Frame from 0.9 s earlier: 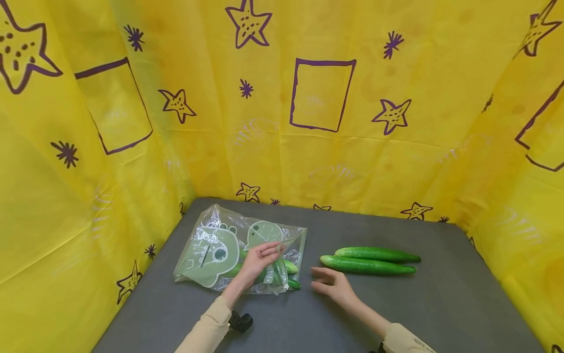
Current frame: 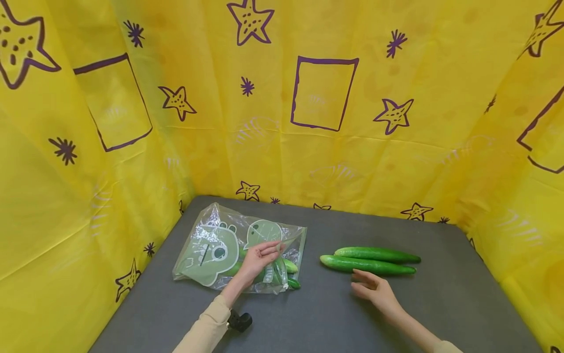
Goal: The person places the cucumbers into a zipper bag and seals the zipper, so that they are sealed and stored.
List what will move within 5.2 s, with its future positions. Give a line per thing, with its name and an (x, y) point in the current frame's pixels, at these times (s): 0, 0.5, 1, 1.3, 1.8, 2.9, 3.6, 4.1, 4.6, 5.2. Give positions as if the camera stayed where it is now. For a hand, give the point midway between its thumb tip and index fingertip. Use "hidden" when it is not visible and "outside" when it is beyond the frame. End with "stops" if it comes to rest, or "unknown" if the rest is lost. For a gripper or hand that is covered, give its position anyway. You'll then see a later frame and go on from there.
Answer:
right hand: (350, 281) (367, 281) (386, 278) (395, 278) (408, 277) (400, 273) (393, 277) stops

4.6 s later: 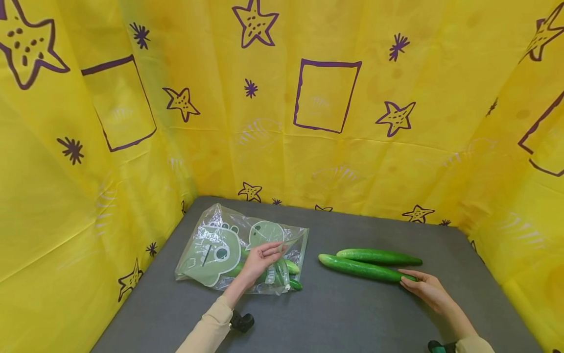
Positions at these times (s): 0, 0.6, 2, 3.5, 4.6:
green cucumber: (366, 270) (365, 269) (365, 254) (328, 261) (301, 255)
right hand: (396, 278) (394, 277) (403, 262) (357, 266) (327, 259)

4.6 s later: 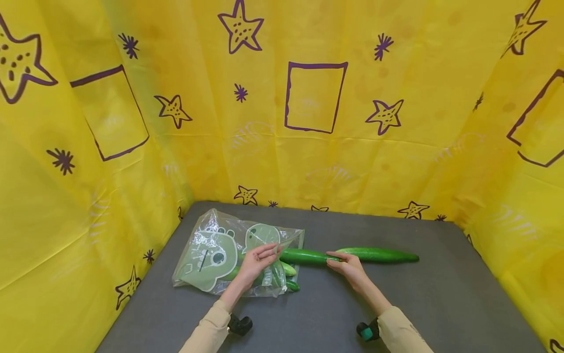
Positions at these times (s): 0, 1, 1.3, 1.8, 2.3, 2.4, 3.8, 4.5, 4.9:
green cucumber: (297, 256) (272, 252) (266, 251) (261, 250) stops
right hand: (323, 259) (293, 259) (288, 258) (285, 258) (286, 258) (287, 258) (299, 262) (314, 266) (328, 268)

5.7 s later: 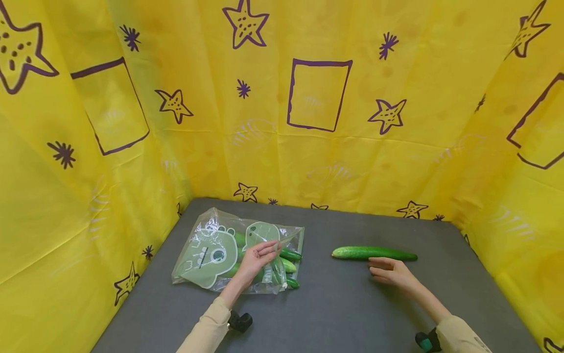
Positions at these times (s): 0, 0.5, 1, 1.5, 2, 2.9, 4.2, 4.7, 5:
green cucumber: (374, 252) (374, 252) (374, 252) (374, 252) (372, 253) hidden (371, 249) (363, 243) (352, 244)
right hand: (368, 267) (399, 266) (423, 257) (418, 258) (408, 258) unknown

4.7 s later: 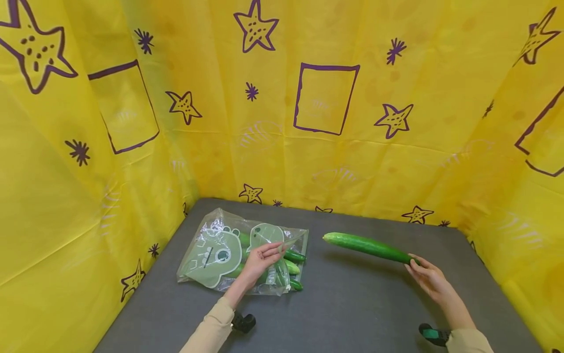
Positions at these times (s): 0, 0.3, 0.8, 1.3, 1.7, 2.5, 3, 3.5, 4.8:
green cucumber: (368, 246) (356, 247) (336, 250) (326, 249) (318, 249) (302, 247) (291, 243) (282, 241) (269, 235)
right hand: (410, 262) (396, 261) (371, 259) (361, 259) (353, 260) (335, 259) (324, 256) (313, 254) (294, 247)

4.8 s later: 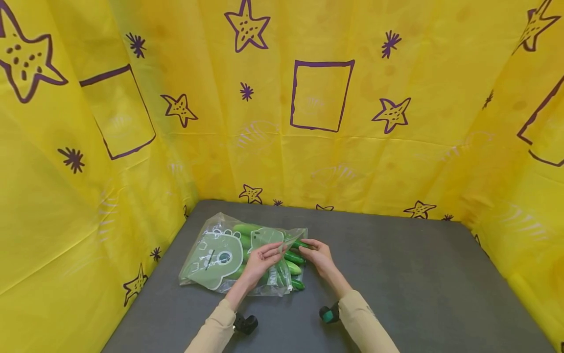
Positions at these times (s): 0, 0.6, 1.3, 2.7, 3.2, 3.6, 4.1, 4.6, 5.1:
clear zipper bag with green cartoon print: (243, 256) (243, 256) (244, 257) (247, 263) (247, 263) (246, 263) (250, 260) (266, 248) (275, 239)
left hand: (277, 251) (277, 251) (279, 251) (289, 255) (299, 233) (303, 235) (302, 220) (296, 196) (292, 187)
right hand: (295, 246) (291, 244) (291, 244) (299, 252) (307, 258) (307, 261) (310, 267) (317, 271) (323, 267)

